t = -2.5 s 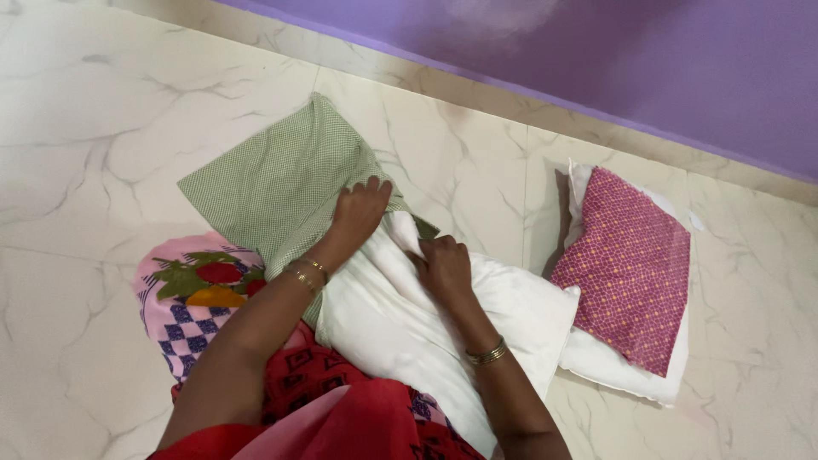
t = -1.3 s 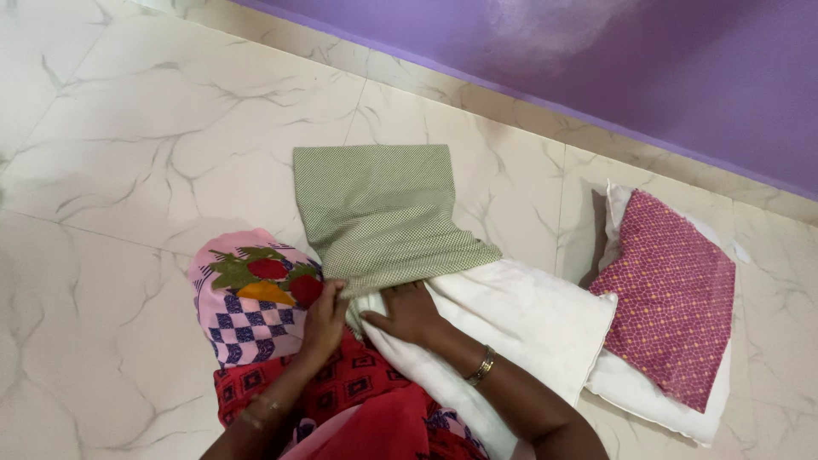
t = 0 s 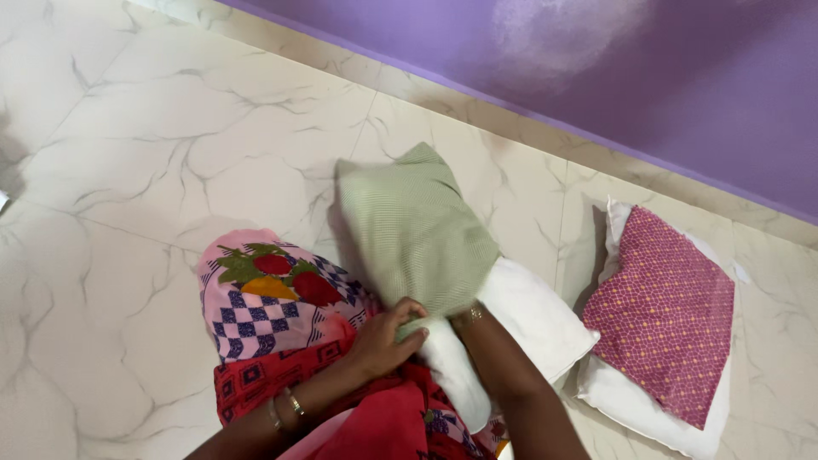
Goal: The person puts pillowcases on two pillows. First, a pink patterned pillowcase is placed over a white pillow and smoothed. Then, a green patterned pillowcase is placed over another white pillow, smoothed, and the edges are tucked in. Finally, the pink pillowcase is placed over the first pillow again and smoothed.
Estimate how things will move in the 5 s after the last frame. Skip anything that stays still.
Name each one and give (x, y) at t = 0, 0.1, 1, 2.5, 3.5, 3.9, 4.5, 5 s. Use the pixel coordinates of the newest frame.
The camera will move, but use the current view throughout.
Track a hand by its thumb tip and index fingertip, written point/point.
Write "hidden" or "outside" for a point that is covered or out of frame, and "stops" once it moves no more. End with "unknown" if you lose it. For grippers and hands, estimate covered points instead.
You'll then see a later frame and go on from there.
green checked pillowcase: (417, 234) (410, 241) (366, 220) (398, 229) (412, 200) (413, 227) (322, 206) (327, 222)
white pillow: (498, 326) (498, 333) (446, 354) (491, 324) (456, 329) (482, 310) (391, 319) (373, 338)
left hand: (421, 335)/(422, 316) (427, 346)/(418, 319) (417, 272)/(411, 256) (411, 313)/(422, 301) (380, 294)/(378, 273) (437, 373)/(437, 364) (345, 324)/(339, 301) (392, 271)/(387, 233)
right hand: (394, 270)/(397, 242) (393, 297)/(392, 268) (413, 340)/(412, 296) (365, 297)/(368, 283) (418, 250)/(422, 236) (399, 266)/(401, 250) (430, 275)/(439, 268) (406, 299)/(415, 274)

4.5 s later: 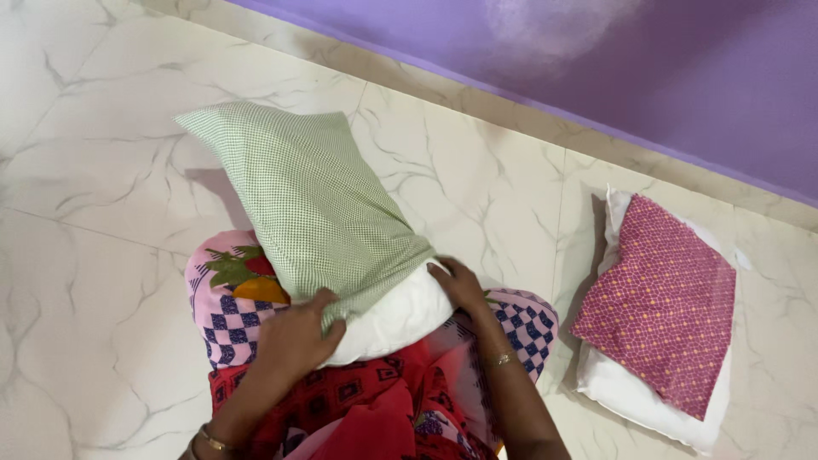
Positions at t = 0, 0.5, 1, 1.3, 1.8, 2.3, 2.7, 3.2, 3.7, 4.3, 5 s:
green checked pillowcase: (316, 204) (320, 222) (341, 242) (375, 233) (363, 225) (377, 194) (381, 192) (369, 172) (369, 176) (383, 194) (395, 208)
white pillow: (390, 317) (370, 340) (393, 344) (403, 345) (356, 333) (408, 303) (369, 284) hidden hidden hidden hidden
left hand: (342, 325)/(336, 302) (387, 270)/(381, 232) (468, 358)/(467, 358) (398, 327)/(406, 305) (321, 328)/(311, 291) (361, 326)/(365, 316) (302, 294)/(303, 285) (397, 275)/(390, 253) (387, 310)/(389, 299) (341, 241)/(354, 216) (384, 219)/(371, 187)
right hand: (429, 270)/(438, 262) (403, 298)/(411, 272) (387, 326)/(386, 305) (425, 307)/(431, 287) (357, 350)/(363, 310) (354, 266)/(364, 248) (379, 291)/(392, 291) (411, 230)/(414, 226) (394, 288)/(404, 271) (392, 289)/(417, 279) (458, 170)/(466, 142)

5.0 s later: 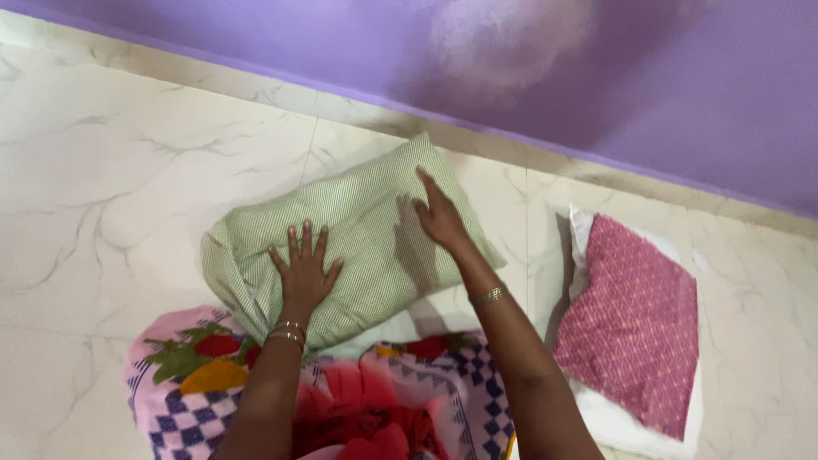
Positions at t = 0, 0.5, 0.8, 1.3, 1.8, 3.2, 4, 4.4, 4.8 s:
green checked pillowcase: (351, 249) (351, 233) (347, 236) (356, 259) (354, 264) (336, 271) (337, 259) stops
left hand: (340, 261)/(323, 229) (338, 247)/(329, 215) (338, 247)/(332, 215) (335, 259)/(323, 229) (254, 246)/(249, 241) (367, 224)/(356, 187) (390, 249)/(389, 221) (389, 248)/(388, 220) (383, 253)/(383, 224)
right hand: (413, 203)/(418, 172) (389, 183)/(408, 163) (396, 186)/(415, 169) (426, 226)/(438, 205) (345, 286)/(353, 258) (441, 215)/(455, 189) (389, 208)/(405, 189) (393, 227)/(413, 199) (395, 259)/(417, 235)

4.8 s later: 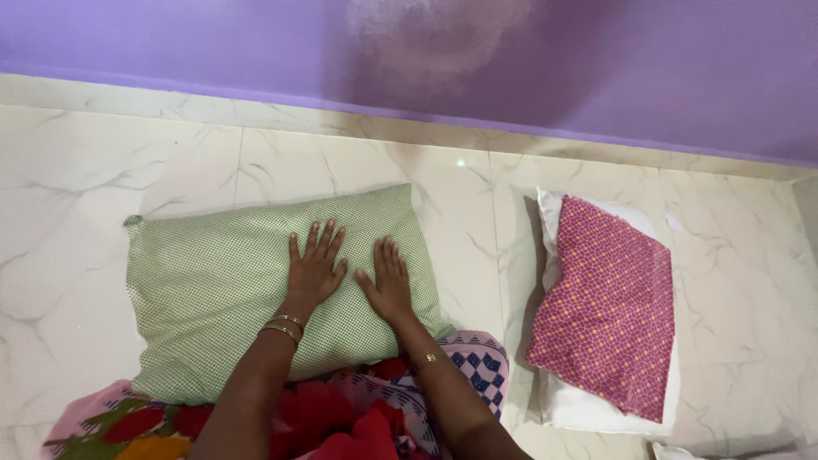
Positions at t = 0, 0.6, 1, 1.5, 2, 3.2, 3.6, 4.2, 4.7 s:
green checked pillowcase: (281, 289) (281, 289) (281, 289) (281, 289) (281, 289) (301, 294) (312, 279) stops
left hand: (345, 261)/(342, 229) (348, 257)/(345, 226) (351, 264)/(347, 231) (350, 263)/(345, 231) (352, 262)/(346, 230) (292, 308)/(248, 273) (342, 280)/(322, 245) (267, 292)/(231, 262) (232, 294)/(181, 274)
right hand: (355, 271)/(380, 239) (361, 240)/(391, 210) (359, 237)/(391, 211) (361, 218)/(396, 195) (375, 262)/(412, 235) (353, 291)/(362, 260) (351, 273)/(362, 240) (372, 272)/(391, 238) (440, 275)/(467, 259)

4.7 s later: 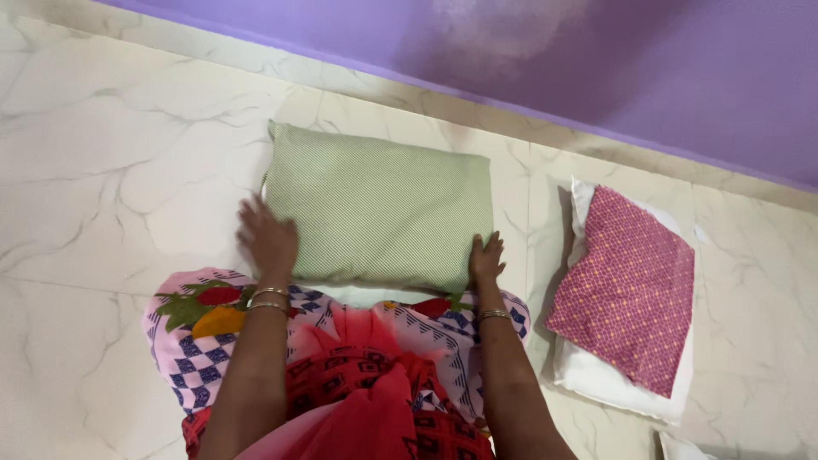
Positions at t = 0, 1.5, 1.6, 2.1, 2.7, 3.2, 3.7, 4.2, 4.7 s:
left hand: (300, 222)/(263, 199) (326, 240)/(301, 211) (343, 253)/(323, 223) (361, 277)/(346, 254) (338, 275)/(325, 248) (379, 231)/(382, 198) (326, 226)/(295, 199) (218, 202)/(201, 198) (261, 218)/(251, 211)
right hand: (472, 231)/(496, 221) (360, 281)/(364, 266) (343, 297)/(343, 293) (363, 317)/(371, 316) (368, 293)/(375, 279) (368, 219)/(389, 197) (418, 225)/(444, 203) (451, 235)/(477, 218) (298, 253)/(305, 210)

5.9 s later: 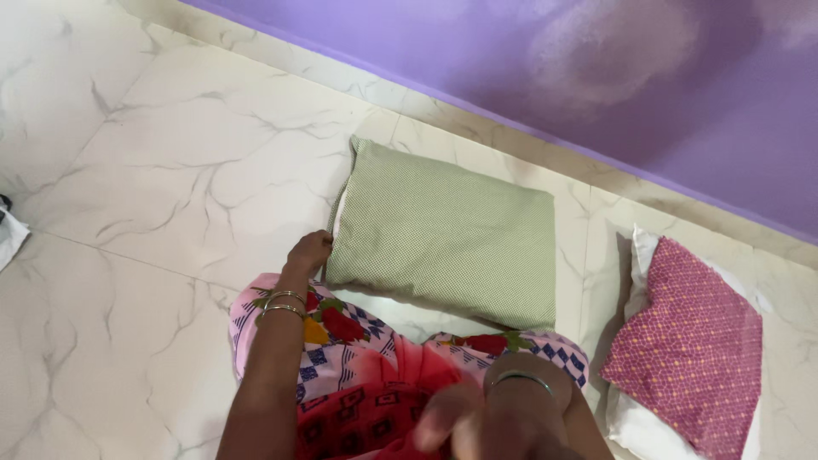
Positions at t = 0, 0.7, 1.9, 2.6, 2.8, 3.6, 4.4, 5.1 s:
green checked pillowcase: (446, 235) (448, 233) (442, 229) (429, 246) (430, 247) (453, 241) (457, 242) (437, 245)
left hand: (330, 246)/(330, 240) (331, 245)/(323, 241) (341, 279)/(333, 271) (291, 222)/(282, 216) (321, 215)/(305, 206) (369, 251)/(357, 223) (387, 295)/(385, 274) (413, 236)/(412, 207)
right hand: (468, 434)/(452, 381) (349, 274)/(351, 238) (355, 260)/(353, 243) (349, 313)/(337, 294) (351, 300)/(341, 281) (393, 201)/(410, 173) (422, 153)/(435, 140) (409, 231)/(420, 207)

